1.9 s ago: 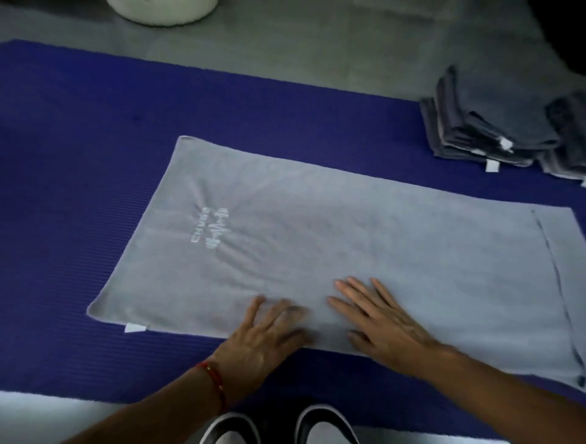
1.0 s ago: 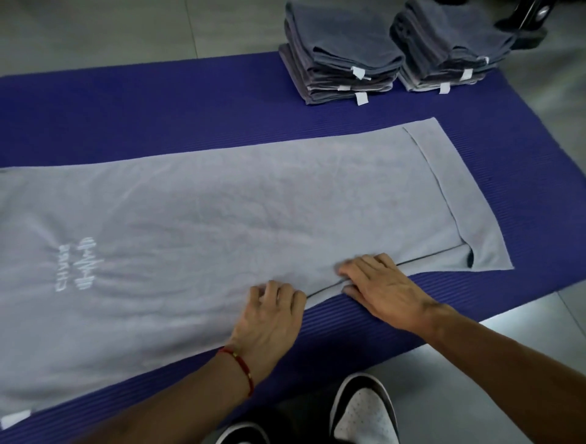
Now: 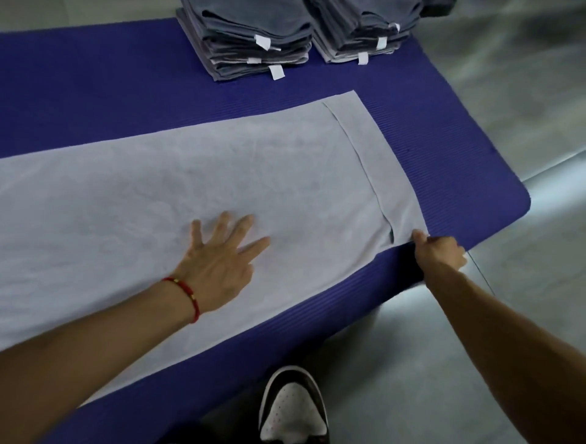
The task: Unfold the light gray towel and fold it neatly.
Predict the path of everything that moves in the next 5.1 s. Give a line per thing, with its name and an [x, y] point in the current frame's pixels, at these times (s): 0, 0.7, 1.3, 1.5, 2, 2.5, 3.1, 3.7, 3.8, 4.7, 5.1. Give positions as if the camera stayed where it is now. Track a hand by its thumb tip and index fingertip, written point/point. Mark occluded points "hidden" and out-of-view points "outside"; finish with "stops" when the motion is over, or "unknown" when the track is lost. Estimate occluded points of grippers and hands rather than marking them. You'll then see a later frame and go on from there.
light gray towel: [174, 233] [154, 244] [154, 244] [127, 251] [107, 263] [162, 246] [157, 243] [268, 215] [272, 214] [288, 205] [277, 203]
left hand: [250, 264]/[267, 231] [131, 274]/[127, 238] outside outside outside outside outside [119, 68]/[121, 72] [195, 53]/[198, 58] [351, 95]/[356, 96] [356, 68]/[356, 74]
right hand: [416, 232]/[429, 249] [275, 230]/[280, 196] outside outside outside [23, 330]/[29, 328] outside/[13, 323] [344, 230]/[332, 248] [381, 234]/[367, 250] [431, 237]/[435, 232] [427, 234]/[425, 235]

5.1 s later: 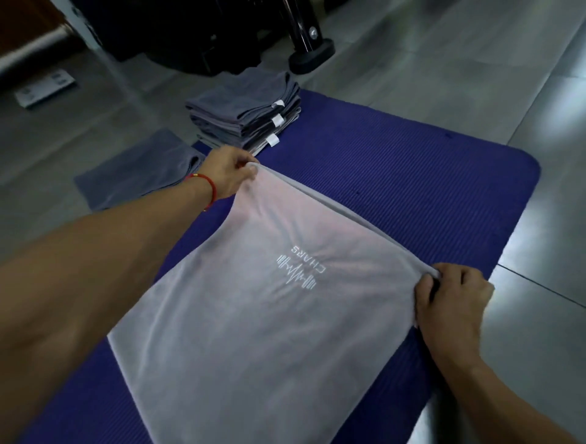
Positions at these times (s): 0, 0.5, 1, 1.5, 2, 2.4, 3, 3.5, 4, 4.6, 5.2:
light gray towel: [261, 320] [209, 301] outside outside outside outside outside outside outside outside outside
left hand: [251, 166]/[256, 170] outside unknown
right hand: [429, 277]/[429, 276] [293, 169]/[291, 156] outside outside outside [249, 443]/[242, 436] [148, 327]/[152, 320] [108, 289]/[121, 298] [100, 273]/[97, 266] outside/[172, 442] outside/[200, 438]

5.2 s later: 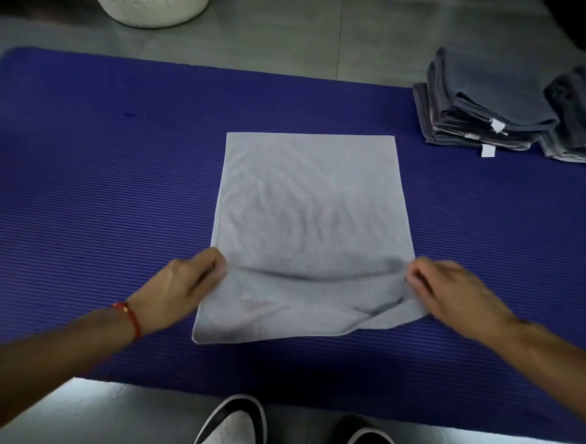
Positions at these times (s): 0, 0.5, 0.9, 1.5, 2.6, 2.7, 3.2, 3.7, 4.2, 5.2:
light gray towel: [313, 238] [312, 235] [312, 237] [311, 239] [313, 236] [313, 221] [311, 251] [308, 260] [311, 261] [297, 260]
left hand: [227, 273]/[221, 277] [253, 352]/[260, 334] [248, 343]/[261, 330] [216, 237]/[227, 211] [214, 313]/[219, 304] [209, 273]/[210, 267] [201, 271]/[202, 275] [202, 210]/[193, 224] [228, 229]/[223, 209] [290, 200]/[310, 214]
right hand: [409, 277]/[417, 286] [368, 351]/[363, 328] [376, 343]/[374, 338] [399, 228]/[385, 206] [420, 319]/[414, 307] [426, 280]/[424, 274] [433, 276]/[431, 275] [409, 212]/[413, 218] [396, 216]/[411, 228] [297, 214]/[302, 210]

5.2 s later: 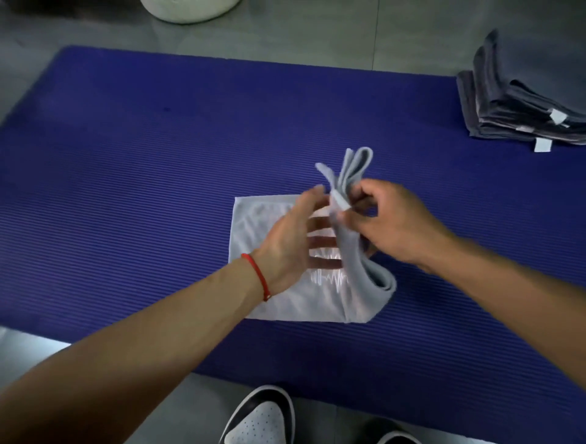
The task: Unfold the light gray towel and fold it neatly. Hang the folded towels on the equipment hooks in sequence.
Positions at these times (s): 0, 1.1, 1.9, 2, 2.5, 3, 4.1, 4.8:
light gray towel: [330, 256] [283, 256] [341, 232] [339, 238] [365, 218] [583, 99] [513, 107] [529, 98]
left hand: [327, 195]/[347, 211] [239, 222]/[239, 178] [285, 256]/[288, 246] [297, 253]/[289, 250] [336, 201]/[339, 150] outside [507, 88]/[533, 39] [389, 243]/[407, 208]
right hand: [334, 209]/[339, 205] [320, 248]/[306, 215] [400, 196]/[417, 194] [385, 226]/[399, 226] [421, 198]/[430, 193] outside [527, 71]/[560, 53] [532, 273]/[536, 229]

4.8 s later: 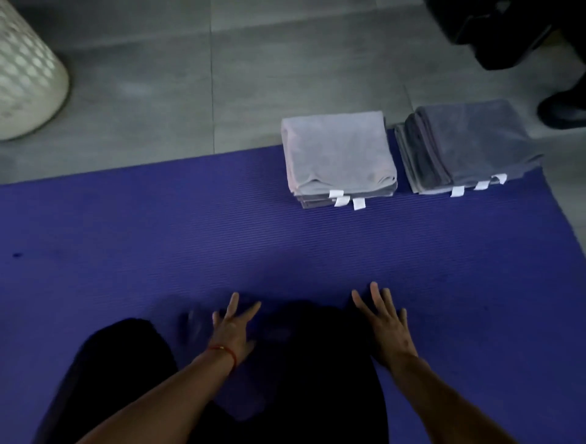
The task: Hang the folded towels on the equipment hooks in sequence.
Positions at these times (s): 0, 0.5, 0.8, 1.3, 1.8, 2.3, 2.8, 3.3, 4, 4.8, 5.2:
light gray towel: [338, 153] [338, 153] [338, 153] [338, 153] [338, 153] [338, 153] [338, 153] [338, 153] [338, 153] [329, 176] [329, 173]
left hand: [246, 338]/[258, 297] [262, 361]/[260, 302] [236, 365]/[239, 314] unknown
right hand: [356, 330]/[355, 289] [354, 338]/[357, 289] [319, 359]/[335, 318] unknown

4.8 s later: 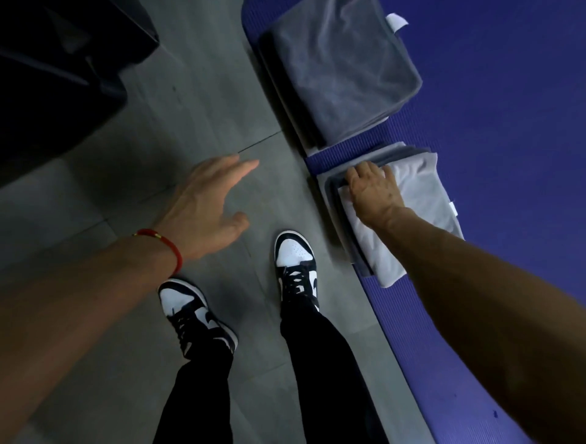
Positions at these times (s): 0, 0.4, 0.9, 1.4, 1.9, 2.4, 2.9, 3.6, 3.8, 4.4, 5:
light gray towel: [403, 215] [401, 216] [404, 232] [359, 401] hidden hidden hidden hidden hidden hidden hidden
left hand: [240, 217]/[251, 163] [263, 215]/[276, 158] [291, 234]/[304, 170] unknown
right hand: [348, 188]/[352, 178] [360, 193]/[359, 182] [379, 210]/[381, 197] unknown

